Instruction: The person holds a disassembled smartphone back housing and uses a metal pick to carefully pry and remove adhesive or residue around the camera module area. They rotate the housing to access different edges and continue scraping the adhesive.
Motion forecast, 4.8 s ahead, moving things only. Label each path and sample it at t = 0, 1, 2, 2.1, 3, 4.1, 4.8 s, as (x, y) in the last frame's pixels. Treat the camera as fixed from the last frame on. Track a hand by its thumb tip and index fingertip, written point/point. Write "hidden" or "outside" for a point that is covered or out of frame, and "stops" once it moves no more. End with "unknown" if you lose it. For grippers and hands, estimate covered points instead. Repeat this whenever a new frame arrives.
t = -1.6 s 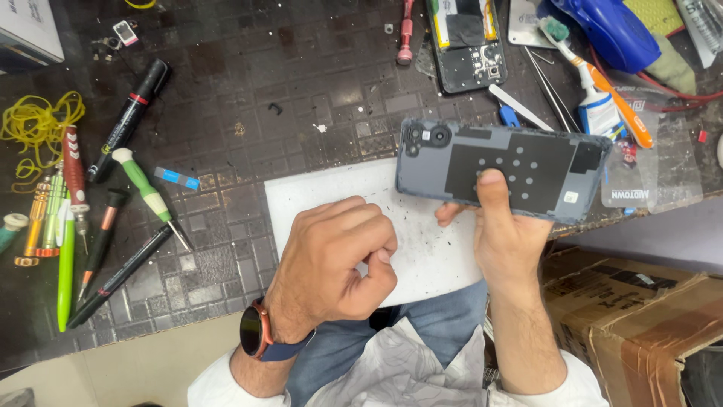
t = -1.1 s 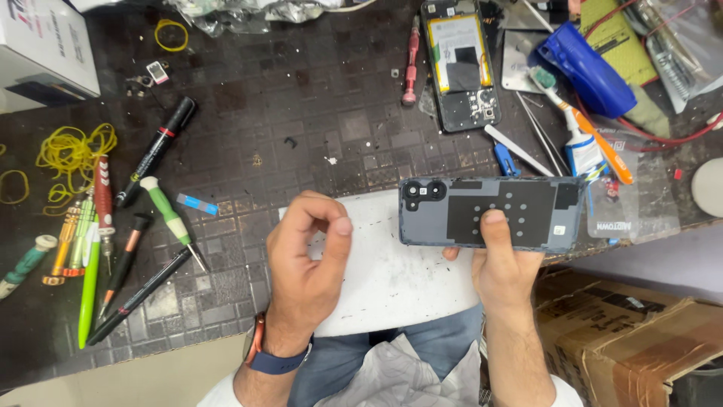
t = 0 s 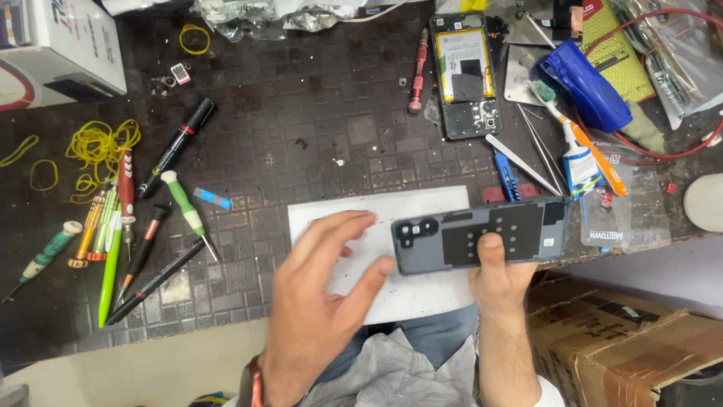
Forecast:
grey smartphone back cover: (480, 236) (473, 185) (461, 199) (456, 205) (456, 215) (503, 243) (512, 250)
left hand: (388, 264)/(369, 218) (393, 256)/(395, 249) (388, 251)/(385, 240) (388, 250)/(385, 239) (386, 248)/(378, 241) (397, 279)/(389, 275) (397, 258)/(391, 243)
right hand: (489, 240)/(523, 192) (458, 252)/(454, 246) (444, 255)/(444, 255) (440, 259)/(442, 259) (432, 270)/(437, 252) (442, 277)/(433, 265) (452, 284)/(442, 274)

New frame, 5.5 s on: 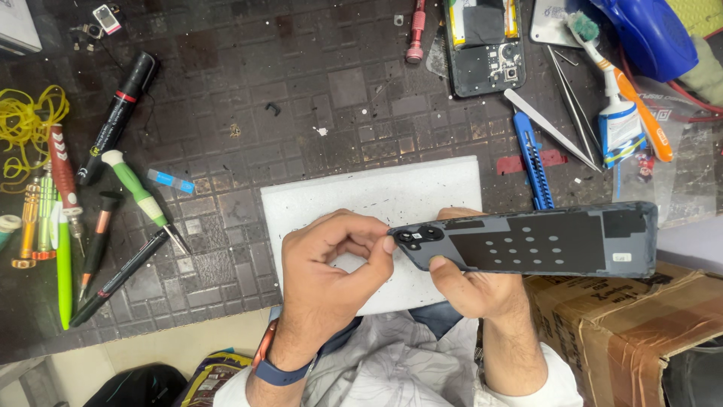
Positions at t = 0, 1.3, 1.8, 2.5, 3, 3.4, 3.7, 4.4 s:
grey smartphone back cover: (520, 242) (533, 229) (527, 237) (515, 240) (533, 223) (524, 233) (527, 245) (477, 293)
left hand: (390, 242)/(387, 232) (378, 223)/(367, 229) (393, 232)/(385, 230) (387, 236)/(370, 241) (378, 233)/(367, 245) (391, 232)/(382, 226) (388, 232)/(388, 220) (380, 227)/(373, 226)
right hand: (439, 260)/(448, 262) (451, 256)/(442, 240) (443, 258)/(432, 226) (440, 259)/(430, 229) (447, 254)/(441, 243) (442, 259)/(434, 239) (436, 257)/(434, 230) (403, 259)/(426, 261)

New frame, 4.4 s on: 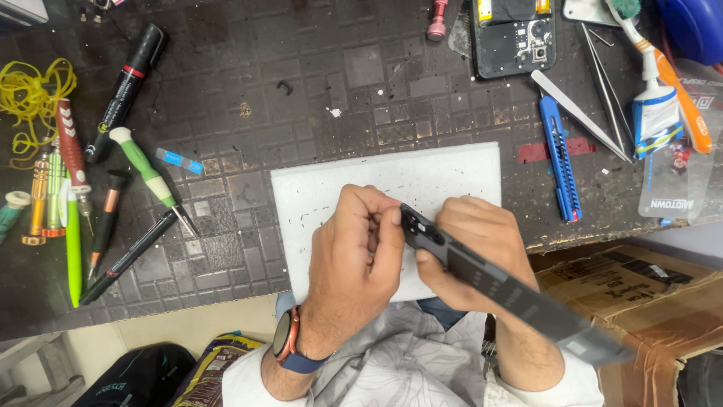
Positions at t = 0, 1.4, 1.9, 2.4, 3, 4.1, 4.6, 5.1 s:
grey smartphone back cover: (497, 285) (528, 263) (523, 257) (503, 256) (531, 246) (570, 224) (574, 217) (530, 194)
left hand: (396, 213)/(388, 212) (401, 214)/(400, 206) (397, 211)/(392, 202) (393, 204)/(379, 200) (411, 218)/(389, 212) (351, 218)/(361, 226) (351, 222)/(372, 198) (421, 241)/(416, 230)
right hand: (419, 247)/(444, 250) (425, 243)/(448, 244) (425, 241)/(441, 238) (416, 232)/(431, 229) (429, 230)/(436, 211) (461, 231)/(466, 206) (487, 256)/(479, 219) (482, 254)/(471, 225)

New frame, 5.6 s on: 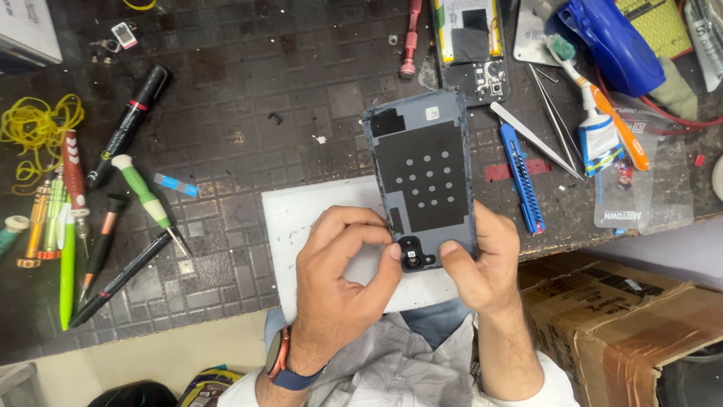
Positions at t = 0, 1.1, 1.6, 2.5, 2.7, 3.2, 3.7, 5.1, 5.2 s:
grey smartphone back cover: (423, 179) (424, 173) (431, 170) (423, 174) (419, 178) (413, 185) (408, 188) (457, 153) (457, 154)
left hand: (392, 250)/(385, 240) (378, 237)/(369, 235) (322, 238)/(278, 207) (383, 241)/(377, 199) (385, 240)/(387, 225) (384, 237)/(379, 228) (384, 238)/(377, 231) (397, 243)/(390, 235) (397, 245)/(391, 238)
right hand: (449, 244)/(435, 208) (442, 236)/(433, 205) (448, 239)/(439, 197) (448, 240)/(437, 201) (447, 243)/(433, 206) (448, 247)/(433, 213) (445, 249)/(430, 213) (466, 226)/(455, 181) (465, 227)/(458, 181)

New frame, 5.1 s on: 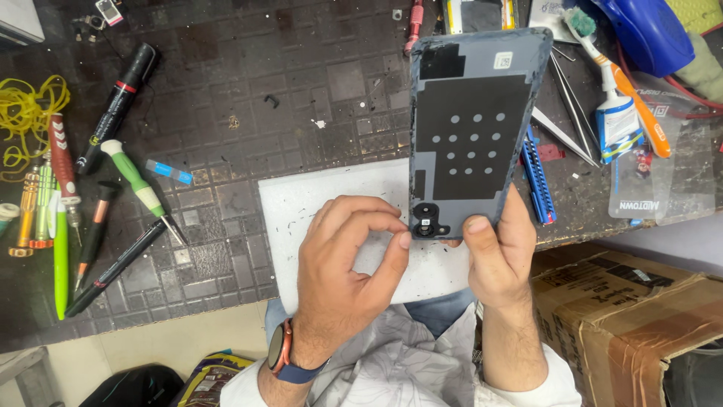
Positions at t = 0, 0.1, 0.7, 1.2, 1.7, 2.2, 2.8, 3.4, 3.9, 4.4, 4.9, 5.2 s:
grey smartphone back cover: (470, 140) (469, 141) (473, 143) (457, 143) (466, 139) (469, 143) (465, 147) (452, 154) (471, 138) (477, 140) (479, 139) (470, 144)
left hand: (404, 236)/(397, 228) (404, 238)/(397, 230) (393, 226)/(386, 214) (390, 226)/(379, 215) (401, 230)/(394, 217) (403, 230)/(395, 220) (396, 230)/(387, 216) (396, 229)/(381, 222) (392, 225)/(380, 220) (402, 229)/(396, 219) (397, 225)/(390, 217) (399, 233)/(390, 221)
right hand: (478, 219)/(467, 170) (476, 220)/(469, 171) (462, 224)/(451, 190) (459, 216)/(451, 181) (468, 215)/(461, 170) (469, 217)/(461, 177) (456, 216)/(448, 190) (453, 215)/(445, 192) (464, 213)/(457, 172) (464, 214)/(454, 180) stops

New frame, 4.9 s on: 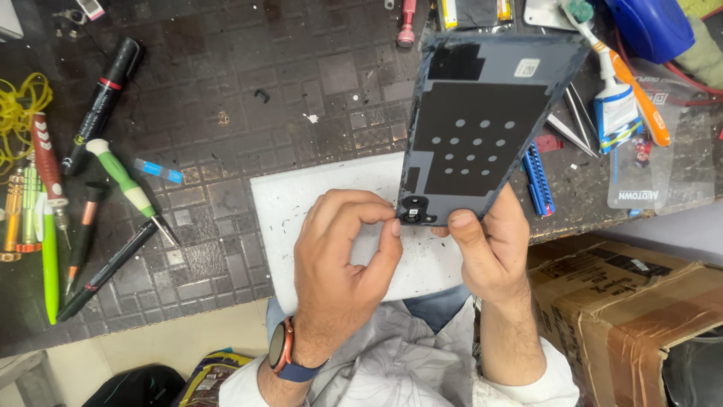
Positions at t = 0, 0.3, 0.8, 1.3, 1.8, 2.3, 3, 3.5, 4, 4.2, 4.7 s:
grey smartphone back cover: (476, 138) (467, 143) (475, 149) (472, 140) (471, 139) (484, 146) (468, 144) (405, 202) (373, 203) (387, 230) (378, 219)
left hand: (393, 226)/(386, 218) (396, 233)/(386, 222) (386, 236)/(382, 233) (399, 230)/(389, 220) (400, 230)/(392, 221) (399, 225)/(387, 218) (400, 231)/(378, 234) (361, 247)/(368, 241) (404, 231)/(345, 181) (377, 241)/(231, 217) (369, 228)/(301, 210)
right hand: (461, 215)/(450, 180) (459, 214)/(451, 180) (462, 212)/(452, 179) (467, 215)/(457, 176) (466, 213)/(457, 177) (464, 219)/(450, 198) (459, 214)/(446, 185) (461, 247)/(447, 217) (437, 239)/(455, 216) (456, 220)/(457, 204) (438, 212)/(462, 187)

